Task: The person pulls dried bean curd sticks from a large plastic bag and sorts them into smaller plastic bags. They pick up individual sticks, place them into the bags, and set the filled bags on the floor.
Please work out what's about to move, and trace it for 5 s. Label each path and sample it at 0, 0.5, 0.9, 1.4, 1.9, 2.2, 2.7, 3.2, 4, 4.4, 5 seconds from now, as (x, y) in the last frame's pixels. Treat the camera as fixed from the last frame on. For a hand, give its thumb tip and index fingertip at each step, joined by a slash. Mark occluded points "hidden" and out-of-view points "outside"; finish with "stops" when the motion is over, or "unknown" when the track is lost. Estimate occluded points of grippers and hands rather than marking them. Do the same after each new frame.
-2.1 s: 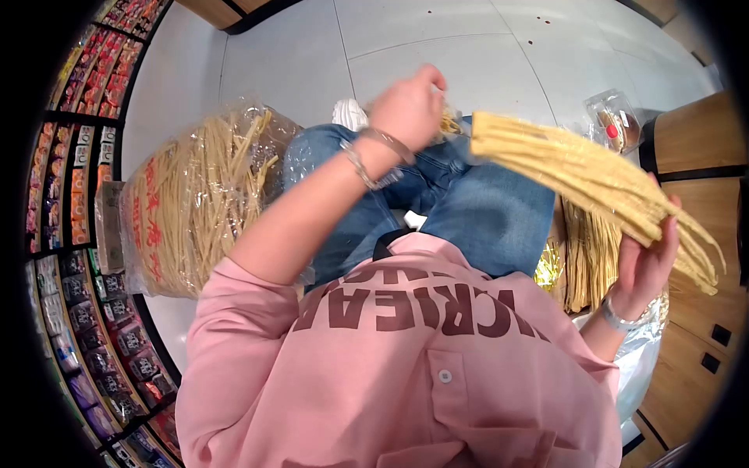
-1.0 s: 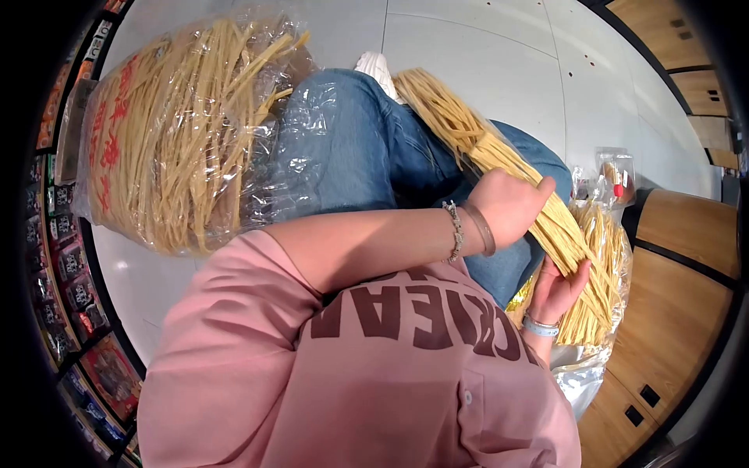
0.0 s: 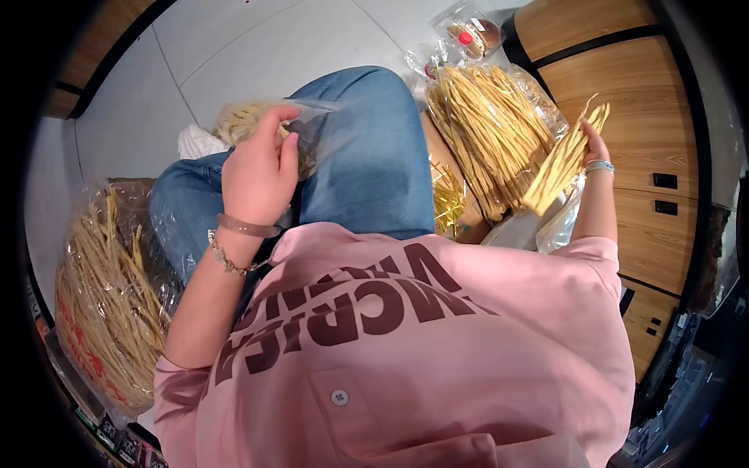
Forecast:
small clear bag of bean curd sticks: (272, 129) (260, 139) (223, 161) (238, 184) (219, 204) (209, 205) (218, 214) (223, 213) (217, 201) (203, 192) (210, 183)
thin bunch of long bean curd sticks: hidden hidden hidden (151, 255) (151, 255) (153, 270) (166, 259) (159, 248) (156, 217) (188, 179) (180, 164)
left hand: (293, 136)/(293, 115) (312, 174)/(312, 149) (303, 190)/(298, 166) (297, 220)/(286, 185) (271, 240)/(260, 204) (261, 245)/(252, 207) (270, 247)/(258, 218) (269, 251)/(254, 211) (271, 251)/(262, 226) (270, 257)/(261, 231) (273, 250)/(264, 223)
right hand: (580, 119)/(574, 124) (574, 135)/(571, 144) (585, 124)/(599, 140) (169, 181)/(135, 198) (123, 265)/(111, 276) (125, 270)/(114, 271) (150, 276)/(134, 269) (128, 251)/(117, 256) (128, 215)/(123, 210) (151, 171)/(149, 169) (145, 153)/(138, 146)

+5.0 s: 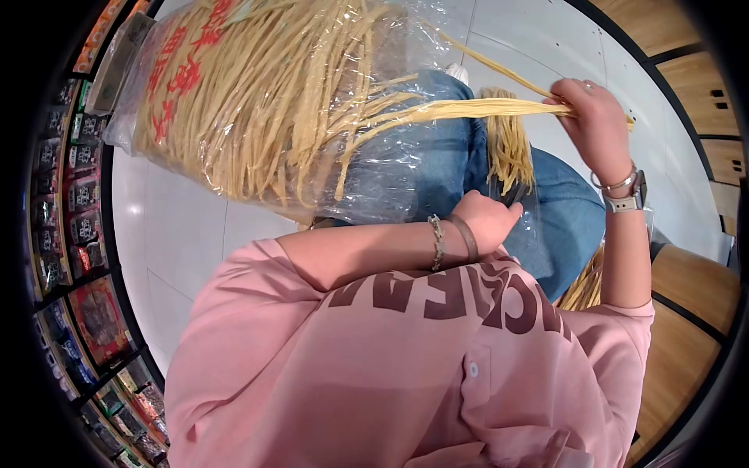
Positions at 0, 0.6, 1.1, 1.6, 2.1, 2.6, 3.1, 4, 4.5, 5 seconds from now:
small clear bag of bean curd sticks: (509, 152) (554, 177) (557, 136) (550, 125) (547, 127) (544, 126) (541, 125) (537, 114) (534, 116) (536, 122)
thin bunch of long bean curd sticks: (497, 108) (694, 212) (685, 152) (683, 165) (669, 164) (667, 166) (648, 161) (632, 103) (626, 109) (586, 114)
left hand: (491, 237)/(505, 216) (559, 133)/(575, 124) (610, 105)/(608, 98) (606, 93)/(599, 97) (607, 99)/(601, 101) (610, 101)/(608, 108) (608, 105)/(614, 104) (601, 75)/(598, 83) (602, 80)/(597, 86) (606, 97)/(602, 103)
right hand: (554, 103)/(564, 99) (680, 186)/(661, 191) (637, 112)/(627, 123) (675, 141)/(661, 133) (682, 157)/(668, 151) (670, 151)/(655, 146) (663, 160)/(650, 153) (647, 114)/(655, 103) (688, 134)/(691, 117) (625, 122)/(618, 125)

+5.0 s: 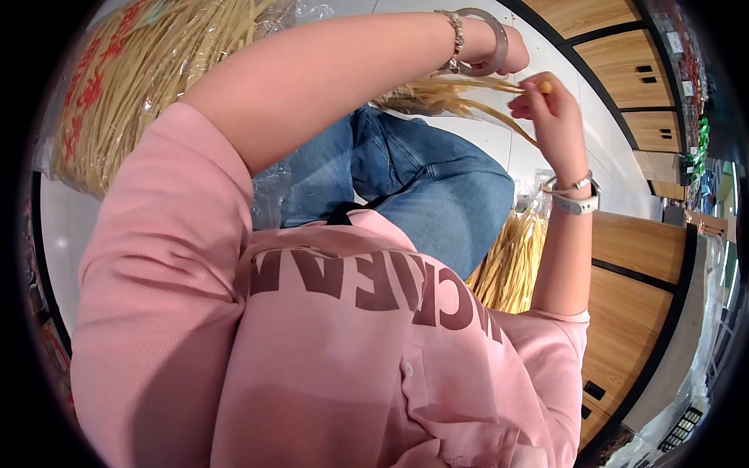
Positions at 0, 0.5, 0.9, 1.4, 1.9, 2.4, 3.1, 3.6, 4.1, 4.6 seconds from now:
small clear bag of bean curd sticks: (427, 97) (430, 107) (433, 117) (430, 100) (430, 101) (433, 103) (434, 104) (439, 105) (434, 107) (433, 97)
thin bunch of long bean curd sticks: (486, 85) (450, 109) (463, 115) (481, 124) (494, 130) (528, 116) (510, 110) (474, 96) (507, 111) (509, 106)
left hand: (506, 64)/(502, 71) (506, 85)/(509, 90) (504, 103)/(510, 105) (496, 81)/(501, 80) (495, 75)/(501, 73) (496, 76)/(500, 76) (501, 80)/(504, 80) (502, 79)/(497, 81) (505, 78)/(498, 82) (510, 55)/(513, 54)
right hand: (527, 84)/(519, 89) (454, 110)/(449, 95) (441, 118)/(444, 94) (525, 142)/(521, 132) (543, 155)/(543, 155) (588, 157)/(580, 159) (562, 144)/(552, 152) (505, 106)/(507, 108) (560, 111)/(557, 107) (567, 75)/(562, 78)

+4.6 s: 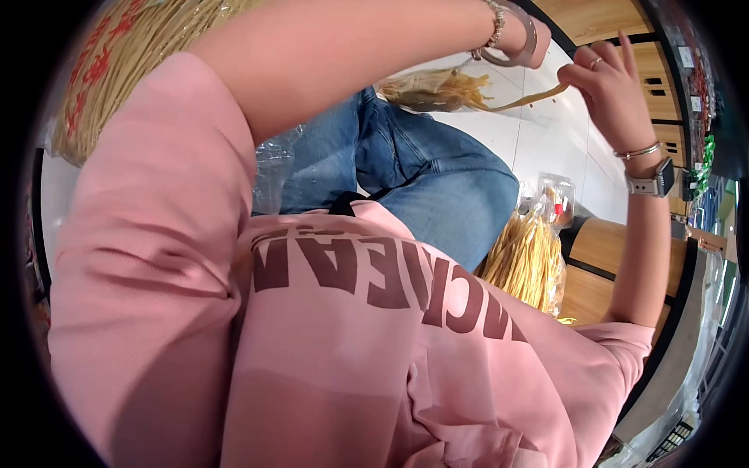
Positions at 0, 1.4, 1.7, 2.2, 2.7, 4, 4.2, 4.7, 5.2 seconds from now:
small clear bag of bean curd sticks: (442, 90) (440, 84) (430, 89) (438, 116) (427, 124) (396, 113) (395, 114) (380, 73) (380, 72)
thin bunch of long bean curd sticks: (521, 102) (467, 71) hidden hidden hidden hidden hidden hidden hidden
small bunch of bean curd sticks: hidden hidden hidden hidden hidden hidden hidden (223, 99) (245, 117)
left hand: (523, 53)/(525, 53) (526, 50)/(525, 59) (545, 129)/(547, 129) (522, 175)/(529, 172) (494, 197)/(502, 182) (442, 192)/(453, 179) (433, 204)/(444, 193) (424, 196)/(435, 182) (417, 207)/(426, 199)
right hand: (580, 75)/(575, 78) (509, 84)/(499, 79) (500, 118)/(497, 109) (496, 156)/(496, 148) (465, 162)/(463, 155) (444, 253)/(431, 242) (436, 112)/(418, 73) (260, 70)/(242, 63) (289, 67)/(260, 50)

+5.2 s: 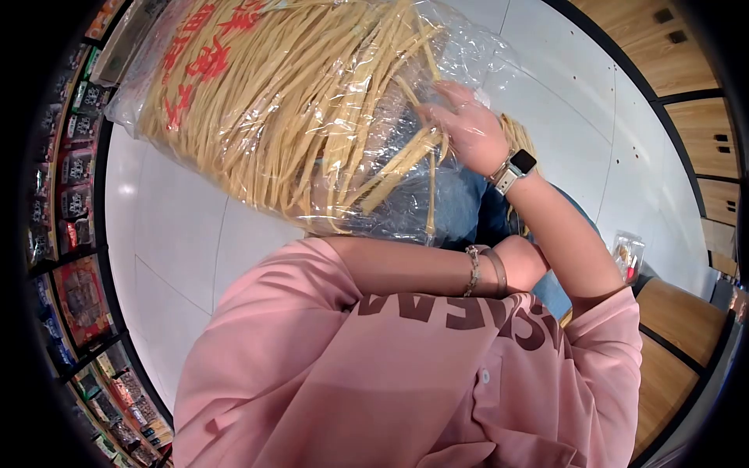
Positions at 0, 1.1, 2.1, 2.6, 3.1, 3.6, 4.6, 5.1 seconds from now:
small clear bag of bean curd sticks: (518, 143) (523, 148) (557, 195) (583, 174) (568, 142) (576, 138) (566, 134) (557, 135)
small bunch of bean curd sticks: (400, 166) (431, 186) (629, 158) (725, 266) (649, 121) (690, 135) (620, 123) (631, 124)
left hand: (533, 272)/(540, 265) (526, 278)/(533, 271) (562, 245)/(570, 239) (637, 141)/(637, 134) (615, 75)/(607, 74) (625, 77)/(620, 83) (625, 78)/(620, 85) (617, 88)/(612, 87)
right hand: (445, 125)/(423, 103) (444, 143)/(449, 133) (638, 164)/(639, 156) (725, 235)/(722, 235) (647, 143)/(645, 140) (688, 117)/(675, 120) (651, 112)/(646, 102) (678, 121)/(666, 116)

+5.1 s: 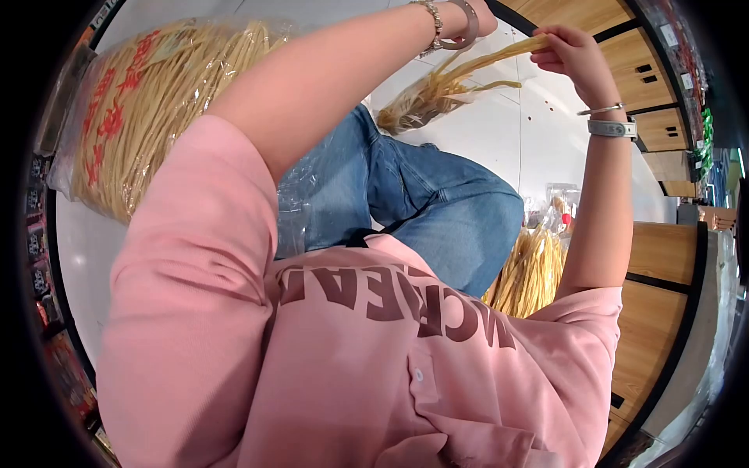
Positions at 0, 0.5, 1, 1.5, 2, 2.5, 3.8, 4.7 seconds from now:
small clear bag of bean curd sticks: (427, 99) (426, 105) (428, 113) (431, 107) (431, 108) (430, 110) (445, 125) (443, 155)
small bunch of bean curd sticks: (491, 57) (465, 76) (477, 95) (597, 27) (597, 140) (585, 127) hidden hidden
left hand: (479, 33)/(476, 34) (482, 49)/(479, 52) (499, 57)/(501, 59) (478, 40)/(478, 39) (479, 41)/(476, 40) (486, 49)/(484, 52) (507, 88)/(512, 83) (491, 224)/(503, 212)
right hand: (546, 33)/(533, 35) (495, 59)/(484, 55) (516, 78)/(508, 78) (694, 59)/(681, 44) (589, 75)/(575, 73) (513, 86)/(516, 81) (475, 131)/(471, 122) (477, 192)/(478, 186)

